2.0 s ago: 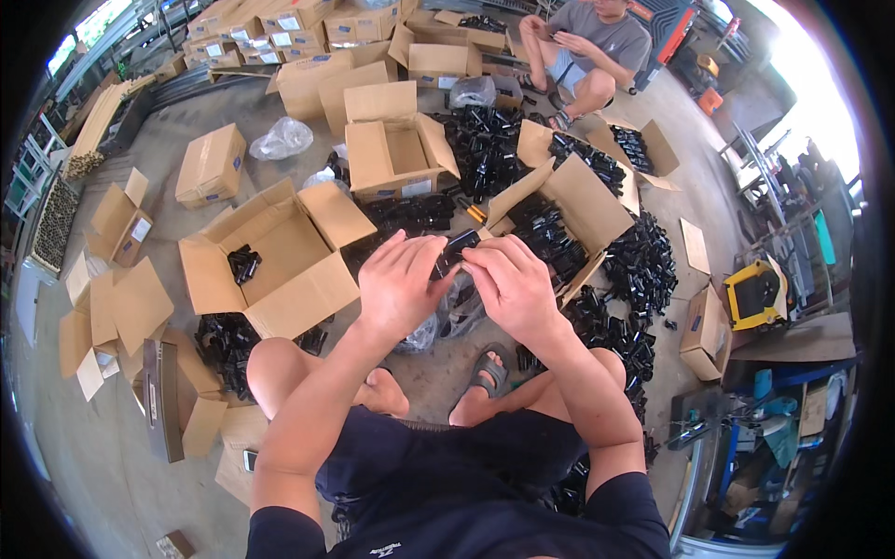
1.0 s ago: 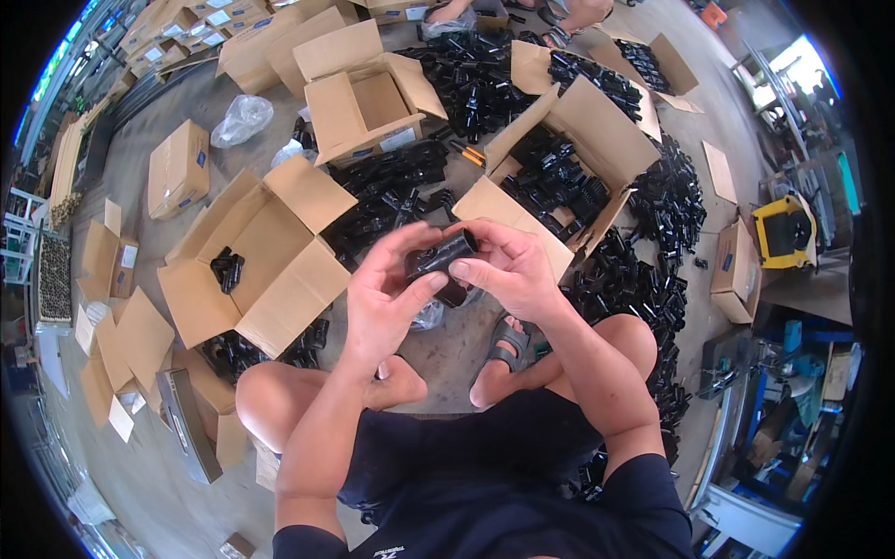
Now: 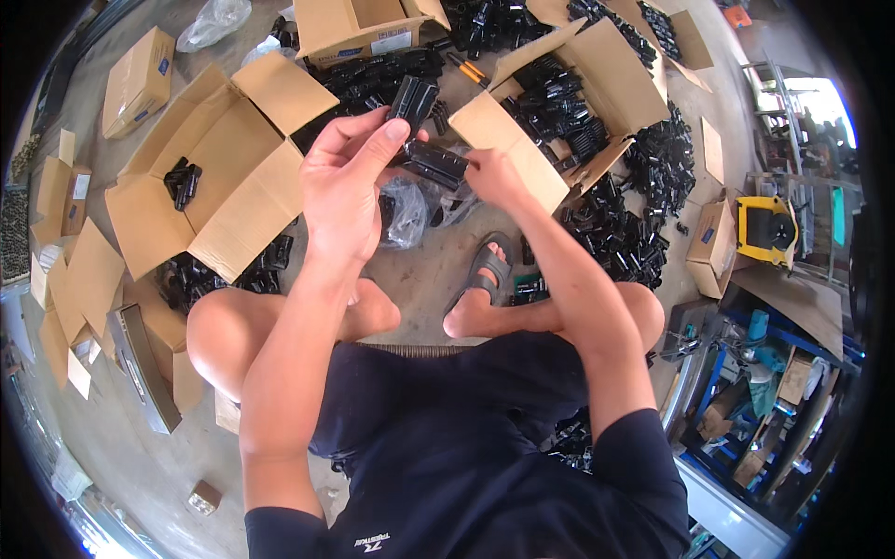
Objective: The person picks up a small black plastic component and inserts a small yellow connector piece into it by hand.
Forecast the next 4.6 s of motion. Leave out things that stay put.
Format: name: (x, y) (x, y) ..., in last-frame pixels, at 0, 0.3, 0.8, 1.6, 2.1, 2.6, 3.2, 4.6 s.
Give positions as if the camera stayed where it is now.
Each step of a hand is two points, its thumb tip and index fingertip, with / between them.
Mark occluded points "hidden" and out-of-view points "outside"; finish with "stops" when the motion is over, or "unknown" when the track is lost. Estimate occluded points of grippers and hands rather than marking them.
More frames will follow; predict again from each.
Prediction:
black L-shaped pipe joint: (417, 133) (383, 127) (400, 109) (455, 89) (473, 83) (443, 85) (457, 81) (460, 82)
left hand: (398, 125)/(392, 113) (358, 130)/(362, 117) (381, 111)/(377, 106) (420, 79)/(430, 71) (445, 74)/(450, 72) (416, 83)/(417, 78) (441, 82)/(435, 71) (450, 92)/(443, 83)
right hand: (461, 167)/(465, 167) (458, 188)/(459, 186) (451, 199)/(454, 197) (560, 87)/(569, 89) (568, 81)/(565, 71) (537, 68)/(532, 56) (470, 82)/(469, 83) (475, 101)/(473, 102)

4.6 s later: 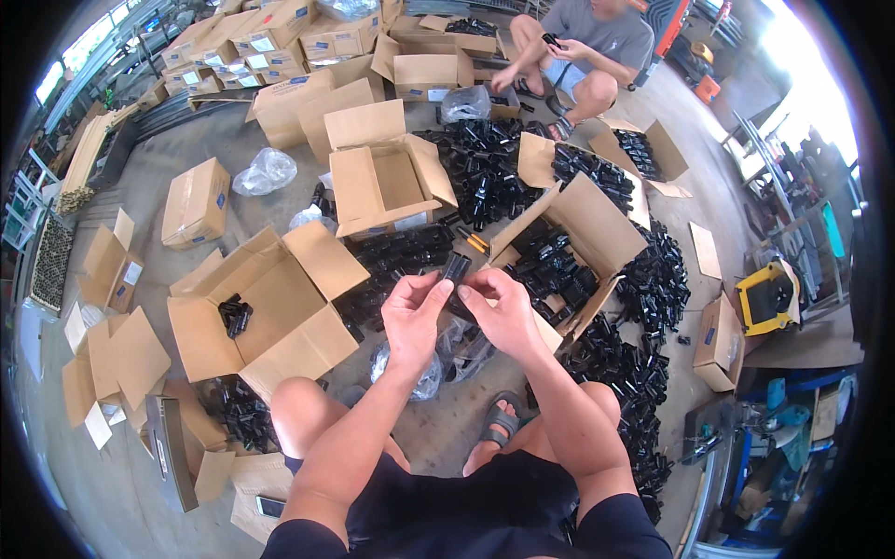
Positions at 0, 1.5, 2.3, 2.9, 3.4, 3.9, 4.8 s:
black L-shaped pipe joint: (454, 275) (456, 279) (452, 278) (451, 278) (448, 278) (450, 291) (477, 288)
left hand: (447, 285)/(442, 278) (445, 285)/(442, 277) (442, 286)/(438, 276) (442, 287)/(437, 278) (439, 288)/(434, 279) (433, 282)/(430, 287) (465, 308)/(463, 278)
right hand: (465, 290)/(465, 289) (467, 287)/(469, 287) (464, 290)/(467, 289) (465, 288)/(467, 287) (460, 289)/(463, 289) (454, 339)/(443, 303) (480, 299)/(482, 275)

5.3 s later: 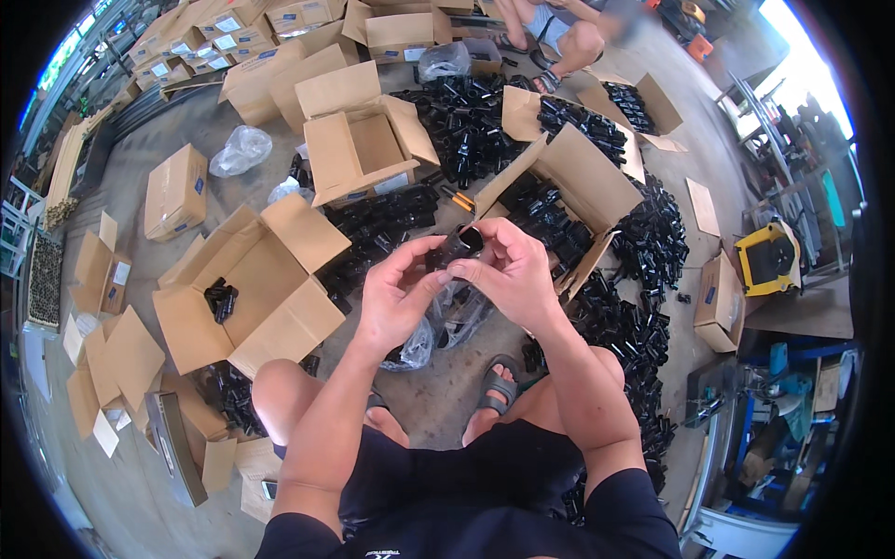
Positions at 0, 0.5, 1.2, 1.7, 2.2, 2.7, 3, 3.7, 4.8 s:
black L-shaped pipe joint: (457, 250) (460, 261) (407, 238) (442, 265) (448, 261) (434, 261) (422, 251) (353, 233) (409, 256)
left hand: (445, 278)/(444, 244) (449, 282)/(450, 253) (402, 247)/(400, 230) (439, 282)/(435, 251) (449, 282)/(445, 251) (433, 283)/(430, 252) (418, 265)/(416, 247) (354, 243)/(350, 226) (414, 271)/(393, 246)
right hand: (453, 268)/(468, 236) (452, 269)/(457, 238) (439, 481)/(422, 477) (450, 268)/(446, 239) (456, 262)/(452, 235) (444, 262)/(441, 238) (454, 245)/(445, 224) (463, 305)/(463, 303) (482, 248)/(477, 241)

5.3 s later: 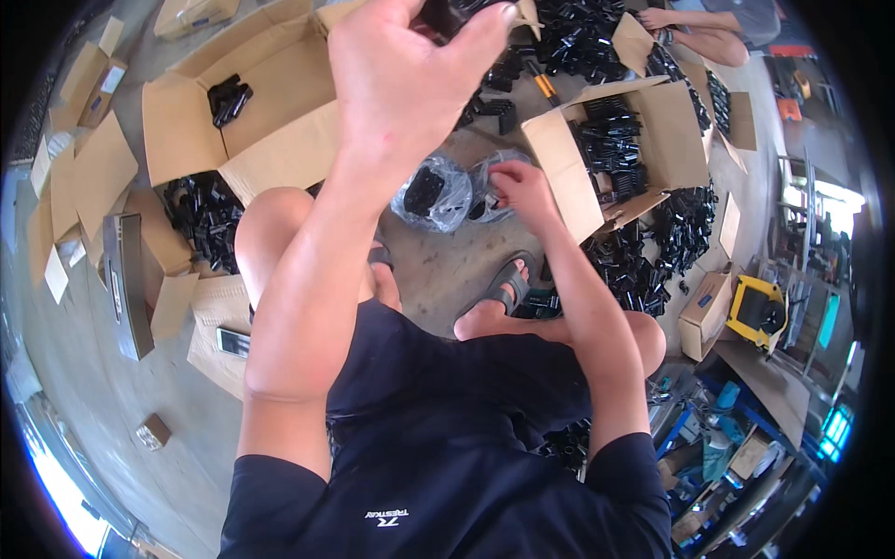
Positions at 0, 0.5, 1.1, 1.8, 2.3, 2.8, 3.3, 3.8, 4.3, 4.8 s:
black L-shaped pipe joint: (454, 14) outside (514, 32) (582, 91) (584, 94) (583, 108) (603, 133) (621, 147) (604, 147) (589, 126)
left hand: (510, 10)/outside (485, 17)/outside (506, 53)/(491, 11) (556, 117)/(569, 73) (555, 121)/(567, 80) (567, 132)/(577, 91) (598, 154)/(594, 126) (608, 162)/(616, 130) (595, 137)/(597, 122) (581, 107)/(579, 102)
right hand: (493, 176)/(489, 174) (417, 202)/(418, 197) (538, 108)/(541, 97) (590, 123)/(598, 106) (592, 131)/(591, 103) (595, 136)/(600, 112) (633, 164)/(622, 126) (632, 159)/(622, 129) (666, 157)/(651, 153) (635, 151)/(630, 139)

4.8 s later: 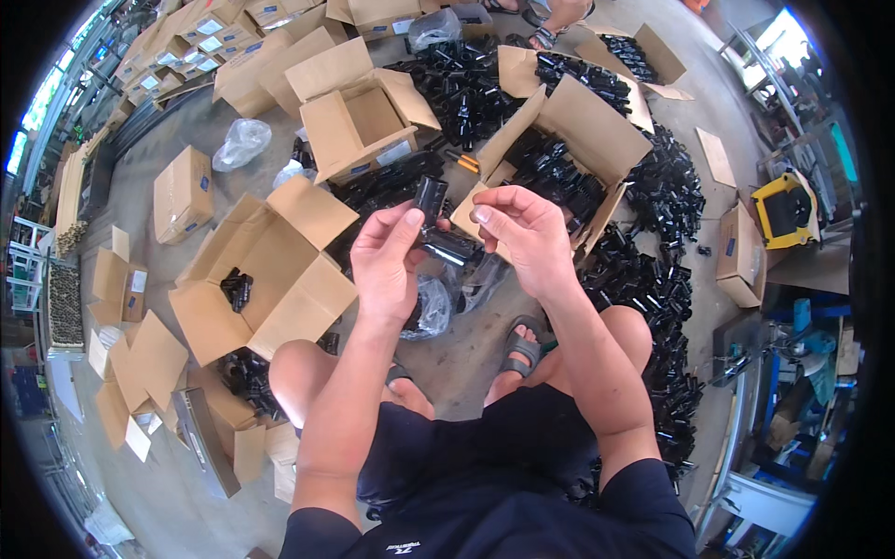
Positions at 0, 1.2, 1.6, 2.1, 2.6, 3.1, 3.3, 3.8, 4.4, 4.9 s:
black L-shaped pipe joint: (432, 221) (447, 219) (442, 214) (447, 215) (449, 214) (451, 213) (451, 214) (451, 214) (437, 213) (424, 208)
left hand: (414, 214)/(416, 208) (439, 229)/(430, 216) (437, 223)/(430, 213) (438, 224)/(433, 213) (439, 224)/(434, 211) (440, 222)/(435, 210) (438, 223)/(433, 210) (438, 225)/(433, 212) (428, 228)/(424, 215) (411, 219)/(412, 208)
right hand: (480, 211)/(477, 202) (461, 225)/(456, 222) (455, 227)/(451, 224) (461, 223)/(459, 228) (462, 223)/(462, 226) (463, 222)/(464, 221) (462, 223)/(461, 222) (463, 224)/(463, 222) (458, 228)/(461, 225) (451, 225)/(454, 223)

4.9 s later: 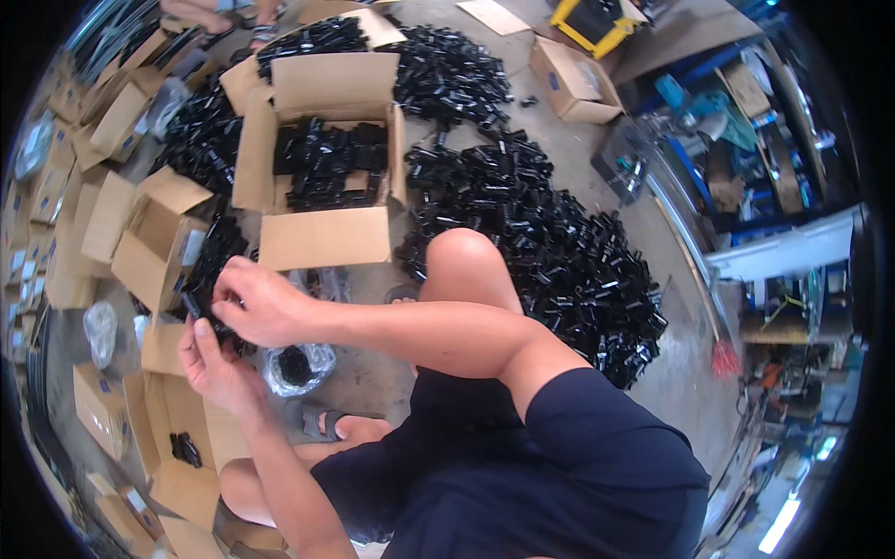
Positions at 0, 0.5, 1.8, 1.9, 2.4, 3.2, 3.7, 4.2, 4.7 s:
black L-shaped pipe joint: (199, 310) (199, 300) (223, 295) (236, 285) (240, 281) (234, 283) (242, 284) (226, 294) (228, 291)
left hand: (199, 326)/(196, 314) (195, 326)/(192, 314) (231, 306)/(197, 291) (253, 306)/(217, 283) (242, 295)/(221, 278) (231, 301)/(222, 280) (236, 300)/(226, 283) (220, 309)/(217, 290) (219, 308)/(223, 285)
right hand: (222, 309)/(227, 301) (223, 316)/(227, 309) (233, 274)/(239, 277) (234, 262)/(244, 272) (260, 278)/(251, 269) (250, 300)/(237, 275) (257, 288)/(253, 283) (242, 291)/(248, 287) (245, 307)/(238, 278)

